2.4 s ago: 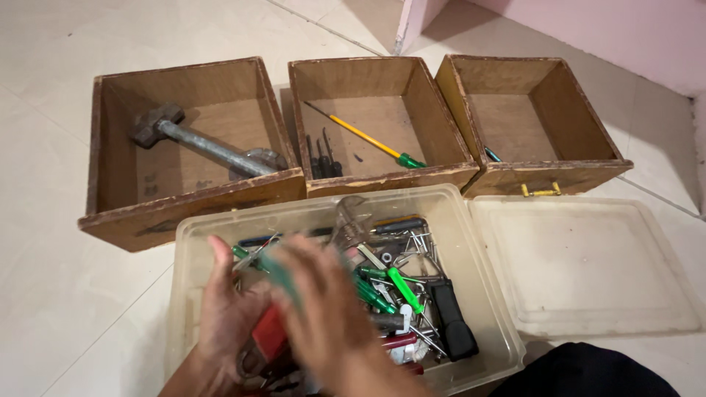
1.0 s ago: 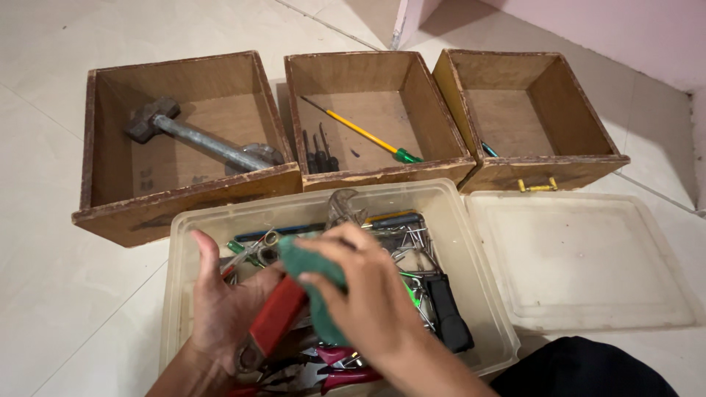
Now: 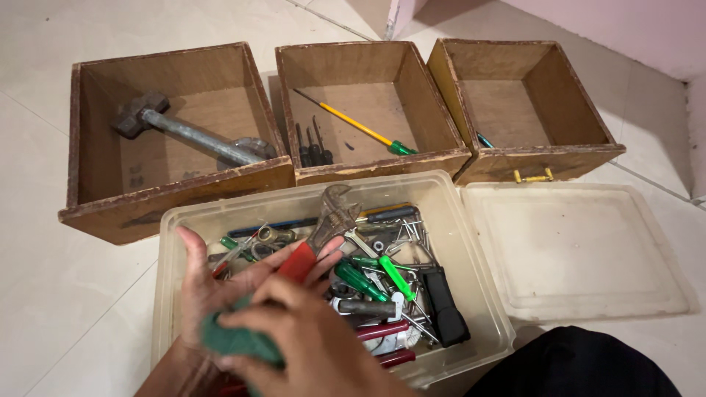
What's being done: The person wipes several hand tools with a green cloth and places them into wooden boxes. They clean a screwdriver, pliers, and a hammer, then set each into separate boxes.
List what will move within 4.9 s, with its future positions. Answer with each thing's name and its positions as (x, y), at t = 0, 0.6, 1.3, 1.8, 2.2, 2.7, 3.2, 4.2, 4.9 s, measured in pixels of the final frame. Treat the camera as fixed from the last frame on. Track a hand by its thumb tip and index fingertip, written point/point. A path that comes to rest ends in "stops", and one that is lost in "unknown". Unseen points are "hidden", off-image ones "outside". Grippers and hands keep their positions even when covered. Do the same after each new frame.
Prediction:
red-handled adjustable wrench: (293, 268) (275, 258) (334, 277) (360, 290) (314, 252) (320, 253) (327, 256) (336, 269) (273, 269)
green cloth: (243, 342) (312, 287) (254, 288) (278, 282) (336, 271) (327, 269) (344, 272) (270, 247) (312, 295)
left hand: (169, 231)/(319, 245) (152, 228)/(284, 235) (208, 232)/(342, 267) (224, 238)/(312, 261) (290, 241)/(346, 263) (320, 281)/(331, 275) (306, 253)/(345, 293) (305, 293)/(317, 263) (233, 257)/(275, 247)
right hand: (230, 363)/(228, 319) (295, 277)/(296, 241) (231, 322)/(213, 288) (245, 310)/(259, 248) (302, 230)/(307, 220) (299, 248)/(288, 219) (325, 221)/(315, 192) (260, 282)/(245, 223) (286, 248)/(290, 224)

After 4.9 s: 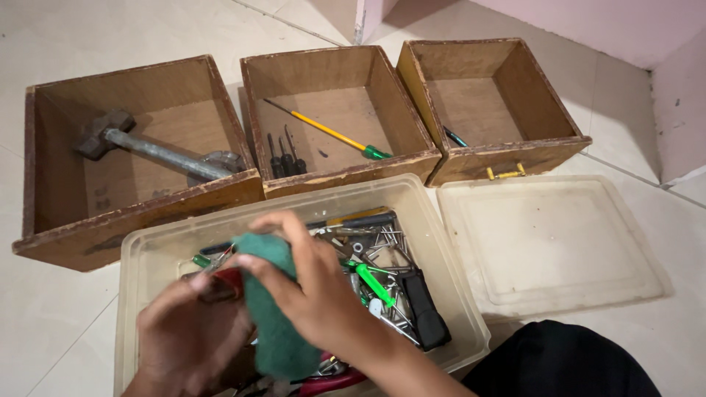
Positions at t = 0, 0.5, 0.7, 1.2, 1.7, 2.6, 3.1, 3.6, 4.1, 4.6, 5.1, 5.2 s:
red-handled adjustable wrench: (243, 282) (285, 261) (259, 273) (285, 260) (268, 264) (288, 251) (294, 255) (304, 250) (270, 271) (280, 252) (225, 270) (229, 269)
green cloth: (276, 309) (215, 290) (281, 292) (222, 285) (248, 286) (233, 259) (267, 282) (251, 272) (297, 306) (314, 284) (280, 299) (293, 302)
left hand: (199, 273)/(244, 260) (180, 233)/(261, 238) (171, 231)/(264, 235) (178, 234)/(258, 242) (183, 229)/(261, 238) (212, 248)/(237, 259) (247, 290)/(253, 273) (243, 270)/(253, 279) (252, 265)/(262, 268) (228, 243)/(247, 253) (190, 225)/(257, 254) (191, 225)/(268, 258)
right hand: (245, 262)/(251, 237) (222, 314)/(210, 286) (276, 269)/(272, 253) (232, 308)/(222, 280) (256, 291)/(246, 266) (250, 318)/(229, 249) (279, 292)/(249, 252) (275, 288)/(249, 251) (268, 298)/(272, 260) (299, 266)/(296, 237) (267, 298)/(240, 246) (260, 287)/(239, 248)

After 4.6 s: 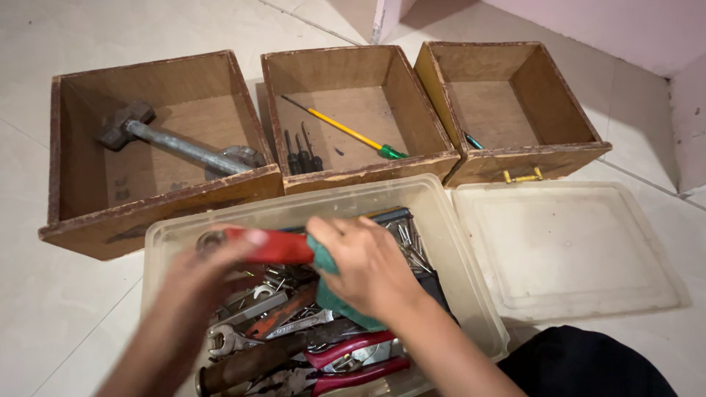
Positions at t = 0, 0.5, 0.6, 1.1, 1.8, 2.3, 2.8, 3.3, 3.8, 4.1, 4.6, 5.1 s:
red-handled adjustable wrench: (298, 248) (244, 265) (248, 264) (222, 253) (225, 256) (229, 257) (228, 259) (229, 260) (229, 262) (226, 260) (217, 256) (228, 260)
green cloth: (331, 281) (302, 295) (314, 298) (343, 260) (324, 218) (306, 250) (319, 253) (337, 234) (313, 256) (336, 251) (345, 253) (343, 280)
left hand: (249, 237)/(265, 248) (211, 219)/(275, 250) (213, 219)/(286, 254) (177, 208)/(266, 226) (184, 223)/(245, 234) (206, 228)/(255, 238) (206, 228)/(254, 238) (203, 226)/(250, 241) (205, 231)/(255, 241) (198, 233)/(248, 243) (183, 226)/(238, 236) (196, 233)/(252, 244)
right hand: (316, 263)/(314, 234) (288, 293)/(263, 241) (282, 283)/(262, 243) (345, 219)/(321, 190) (289, 251)/(283, 229) (294, 254)/(292, 234) (289, 262)/(284, 238) (315, 229)/(313, 208) (292, 266)/(283, 243) (320, 255)/(309, 231) (328, 255)/(322, 234) (316, 260)/(307, 235)

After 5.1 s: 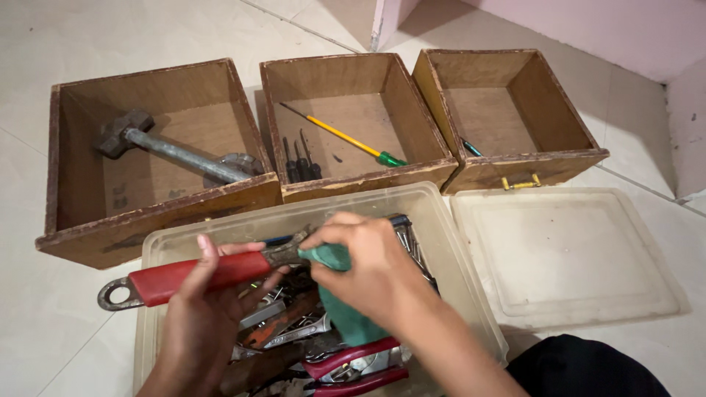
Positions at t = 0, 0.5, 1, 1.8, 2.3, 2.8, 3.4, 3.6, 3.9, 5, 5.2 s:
red-handled adjustable wrench: (229, 269) (233, 272) (232, 272) (217, 262) (232, 271) (211, 264) (208, 264) (214, 268) (219, 274) stops
green cloth: (344, 289) (334, 248) (336, 273) (352, 266) (359, 296) (344, 290) (379, 264) (356, 259) (357, 263) (351, 291) (353, 292)
left hand: (198, 242)/(253, 253) (204, 241)/(261, 252) (204, 241)/(259, 251) (188, 233)/(242, 242) (210, 243)/(254, 255) (181, 228)/(236, 243) (176, 227)/(235, 245) (186, 235)/(240, 255) (194, 233)/(243, 258) (193, 234)/(240, 262) (197, 235)/(243, 264)
right hand: (318, 269)/(308, 244) (317, 239)/(313, 225) (314, 240)/(311, 227) (343, 208)/(351, 201) (338, 235)/(340, 233) (315, 283)/(329, 249) (359, 214)/(349, 200) (340, 254)/(327, 229) (341, 251)/(329, 234) (326, 275)/(315, 248) (327, 277)/(315, 255)

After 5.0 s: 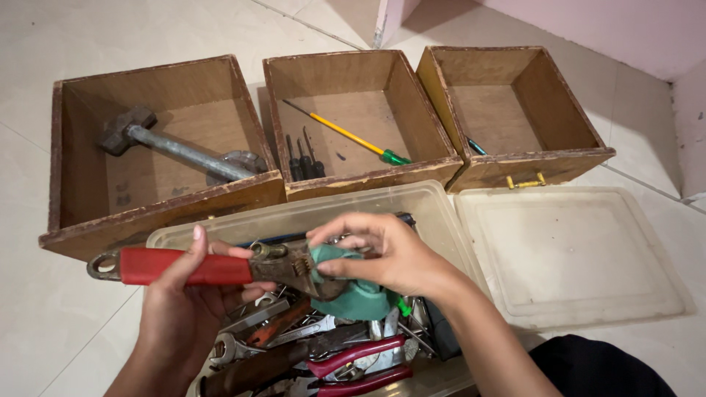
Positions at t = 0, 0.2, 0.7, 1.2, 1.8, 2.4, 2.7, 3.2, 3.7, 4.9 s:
red-handled adjustable wrench: (221, 270) (224, 269) (231, 274) (225, 268) (211, 264) (197, 258) (232, 251) (391, 225) (644, 67) (540, 116)
green cloth: (353, 287) (355, 288) (357, 294) (357, 288) (362, 280) (377, 281) (395, 275) stops
left hand: (193, 230)/(241, 258) (197, 230)/(244, 259) (208, 233)/(255, 264) (198, 228)/(243, 257) (184, 226)/(234, 250) (160, 219)/(210, 231) (187, 232)/(248, 230) (405, 307)/(370, 194) (531, 190)/(481, 97) (503, 143)/(490, 146)
right hand: (328, 271)/(317, 243) (329, 273)/(317, 250) (340, 289)/(316, 255) (349, 265)/(318, 237) (341, 264)/(334, 242) (381, 264)/(377, 244) (317, 252)/(315, 253) (378, 201)/(368, 198) (498, 100)/(471, 104) (482, 140)/(491, 145)

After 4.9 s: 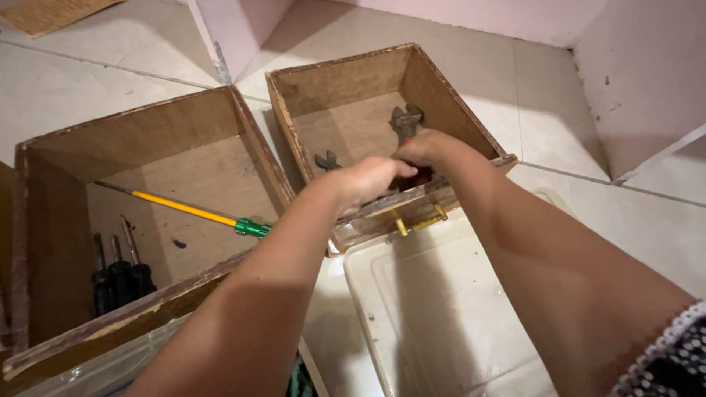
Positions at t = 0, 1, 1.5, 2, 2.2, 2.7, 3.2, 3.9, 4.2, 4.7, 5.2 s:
red-handled adjustable wrench: (413, 154) (426, 136) (337, 216) stops
green cloth: (300, 380) (300, 380) (300, 380) (300, 380) (300, 380) (250, 360) (207, 376) (238, 383) (249, 387) outside outside
left hand: (410, 171)/(403, 170) (409, 174)/(409, 181) (371, 124)/(375, 122) (164, 229)/(229, 196) (81, 312)/(179, 276) outside outside outside outside outside outside
right hand: (398, 160)/(413, 162) (428, 138)/(429, 133) (369, 128)/(375, 123) (219, 214)/(216, 199) (154, 324)/(162, 285) outside/(178, 394) outside/(142, 375) (147, 395)/(154, 366) (149, 391)/(161, 361) outside outside

